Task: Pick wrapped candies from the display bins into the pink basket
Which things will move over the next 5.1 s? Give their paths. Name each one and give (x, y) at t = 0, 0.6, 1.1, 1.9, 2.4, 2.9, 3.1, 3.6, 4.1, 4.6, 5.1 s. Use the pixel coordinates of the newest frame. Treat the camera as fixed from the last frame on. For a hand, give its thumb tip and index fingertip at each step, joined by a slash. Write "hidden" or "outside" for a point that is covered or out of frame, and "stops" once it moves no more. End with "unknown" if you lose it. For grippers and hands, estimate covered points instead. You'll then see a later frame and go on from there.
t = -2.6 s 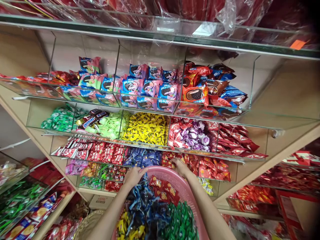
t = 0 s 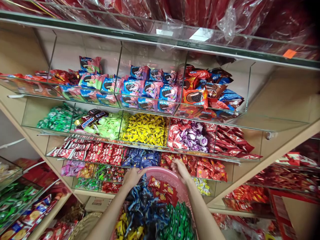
red candy packet: hidden (171, 189) (171, 196) (171, 196) (171, 196) (171, 196) (171, 196) hidden hidden hidden hidden
red candy packet: hidden hidden hidden (177, 167) (179, 168) (171, 180) (165, 184) (166, 185) (166, 185) (166, 185) hidden
red candy packet: hidden hidden hidden hidden hidden hidden hidden hidden (182, 167) (180, 165) (160, 182)
right hand: (173, 160)/(172, 164) (171, 186)/(171, 190) (170, 174)/(174, 182) (176, 162)/(176, 163) (183, 166)/(183, 168) (168, 172)/(168, 177) (162, 173)/(161, 175) (186, 161)/(183, 160) (182, 169)/(181, 171) (185, 160)/(184, 162) (155, 174)/(156, 179)

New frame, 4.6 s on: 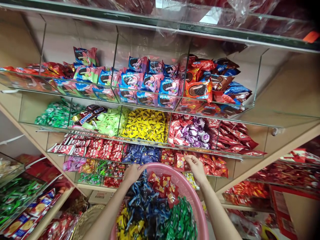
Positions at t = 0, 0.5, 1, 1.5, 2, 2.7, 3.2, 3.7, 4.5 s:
red candy packet: (181, 161) (160, 178) hidden hidden hidden hidden hidden hidden hidden
red candy packet: hidden hidden hidden hidden hidden (190, 161) (173, 164) (166, 177) (166, 179)
right hand: (185, 157)/(184, 159) (155, 170)/(156, 175) (178, 157)/(176, 158) (180, 165)/(182, 166) (181, 167)/(181, 165) (188, 164)/(190, 161) (180, 161)/(181, 154) (169, 163)/(168, 163) (172, 157)/(176, 152)

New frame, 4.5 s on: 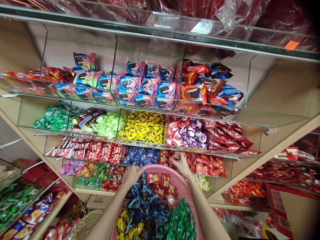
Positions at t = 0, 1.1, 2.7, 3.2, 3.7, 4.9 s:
red candy packet: hidden (182, 168) (155, 178) (153, 179) (153, 179) hidden
red candy packet: hidden hidden hidden hidden (177, 161) (163, 176)
right hand: (171, 158)/(175, 153) (185, 168)/(182, 166) (160, 175)/(161, 181) (174, 161)/(171, 160) (179, 164)/(176, 165) (169, 174)/(169, 171)

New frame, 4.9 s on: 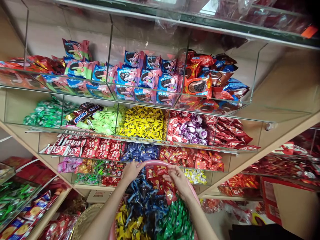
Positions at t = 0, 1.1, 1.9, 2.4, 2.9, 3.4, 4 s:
red candy packet: hidden (167, 154) (170, 173) (166, 175) (166, 175) (166, 175) hidden
red candy packet: hidden hidden hidden hidden (175, 155) (173, 159) (167, 174)
right hand: (169, 170)/(169, 167) (166, 158)/(167, 148) (173, 178)/(168, 164) (178, 156)/(177, 153) (175, 152)/(175, 155) (179, 154)/(178, 156) (169, 167)/(171, 170)

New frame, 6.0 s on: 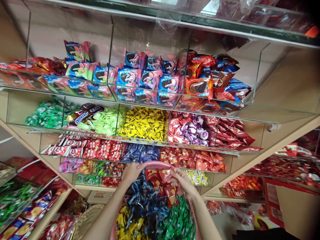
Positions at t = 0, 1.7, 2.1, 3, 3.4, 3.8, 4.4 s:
red candy packet: hidden hidden hidden (177, 160) (169, 176) (167, 179) (167, 179)

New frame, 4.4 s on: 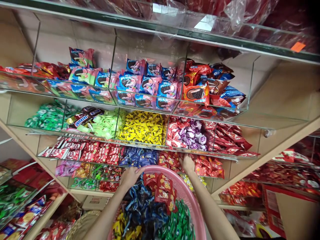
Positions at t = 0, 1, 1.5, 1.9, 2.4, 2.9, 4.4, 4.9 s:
red candy packet: hidden (176, 176) (168, 179) (165, 181) (160, 180) (154, 178) (151, 179) (151, 179)
red candy packet: hidden hidden hidden hidden hidden hidden (187, 167) (171, 179)
right hand: (181, 158)/(184, 155) (173, 176)/(176, 168) (173, 178)/(175, 176) (171, 178)/(171, 177) (164, 174)/(167, 177) (155, 170)/(160, 175) (187, 162)/(187, 162) (176, 176)/(177, 177)

